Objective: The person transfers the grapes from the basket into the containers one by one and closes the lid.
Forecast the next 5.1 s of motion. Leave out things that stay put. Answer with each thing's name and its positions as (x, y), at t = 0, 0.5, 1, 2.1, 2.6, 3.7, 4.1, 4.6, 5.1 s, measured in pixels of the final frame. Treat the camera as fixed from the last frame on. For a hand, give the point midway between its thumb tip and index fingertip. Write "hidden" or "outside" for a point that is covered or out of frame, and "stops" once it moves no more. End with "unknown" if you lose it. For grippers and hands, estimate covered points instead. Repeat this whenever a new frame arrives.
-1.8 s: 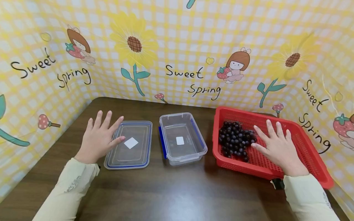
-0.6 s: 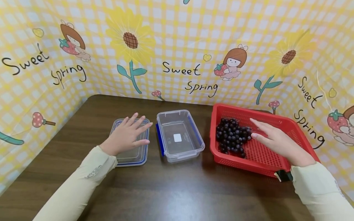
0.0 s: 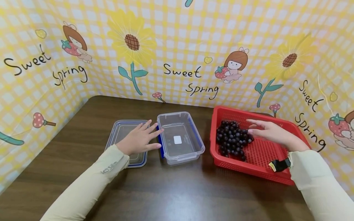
bunch of dark grapes: (240, 142) (240, 142) (240, 142) (240, 142) (238, 141) (237, 141) (237, 141) (243, 139) (246, 125)
right hand: (240, 125) (240, 127) (240, 128) (238, 135) (237, 134) (231, 129) (233, 129) (235, 125) (238, 112)

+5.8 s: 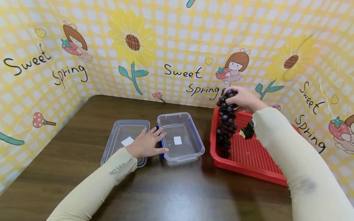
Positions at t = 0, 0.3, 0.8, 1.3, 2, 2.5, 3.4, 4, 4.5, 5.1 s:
bunch of dark grapes: (227, 110) (211, 110) (189, 110) (183, 122) (178, 138) (177, 142) stops
right hand: (217, 98) (201, 98) (180, 98) (175, 109) (170, 130) (170, 133) (165, 134) (164, 133) (164, 131) (196, 115)

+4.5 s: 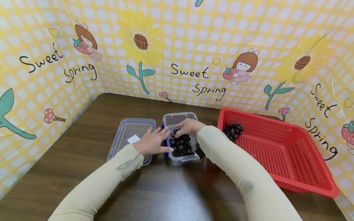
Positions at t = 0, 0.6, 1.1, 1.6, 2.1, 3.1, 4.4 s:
bunch of dark grapes: (232, 131) (232, 131) (232, 131) (232, 131) (232, 131) (231, 137) (234, 139)
right hand: (170, 130) (202, 115) (232, 118) (236, 120) (234, 126) (219, 131) (222, 133)

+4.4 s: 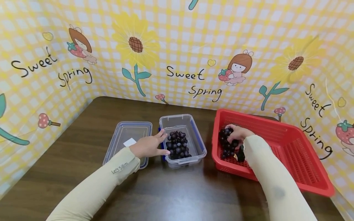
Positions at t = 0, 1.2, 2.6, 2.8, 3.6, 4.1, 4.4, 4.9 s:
bunch of dark grapes: (228, 142) (224, 121) (188, 134) stops
right hand: (219, 135) (215, 113) (179, 129) (177, 131) (179, 131) (180, 128) (183, 129) (187, 131)

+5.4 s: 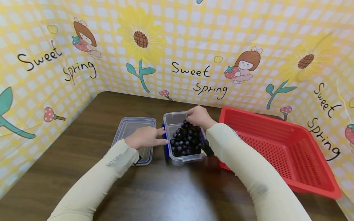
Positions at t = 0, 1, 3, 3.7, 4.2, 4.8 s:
clear lid with blue rim: (134, 140) (134, 140) (162, 121) (188, 119) (189, 114) (187, 99)
left hand: (161, 136) (110, 134) (136, 128) (160, 118) (154, 109) (159, 107)
right hand: (180, 118) (147, 135) (178, 131) (206, 122) (205, 118) (202, 107)

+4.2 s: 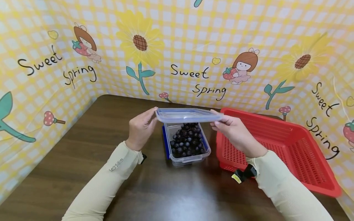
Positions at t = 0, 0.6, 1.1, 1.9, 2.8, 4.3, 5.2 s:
clear lid with blue rim: (189, 115) (186, 100) (185, 111) (184, 127) (185, 132) (185, 134) (175, 133)
clear container with blue clips: (186, 140) (186, 140) (186, 140) (186, 140) (186, 140) (185, 141) (175, 140)
left hand: (154, 111) (159, 108) (162, 115) (163, 132) (165, 137) (164, 132) (157, 130)
right hand: (205, 118) (202, 108) (198, 113) (195, 131) (196, 134) (197, 137) (185, 139)

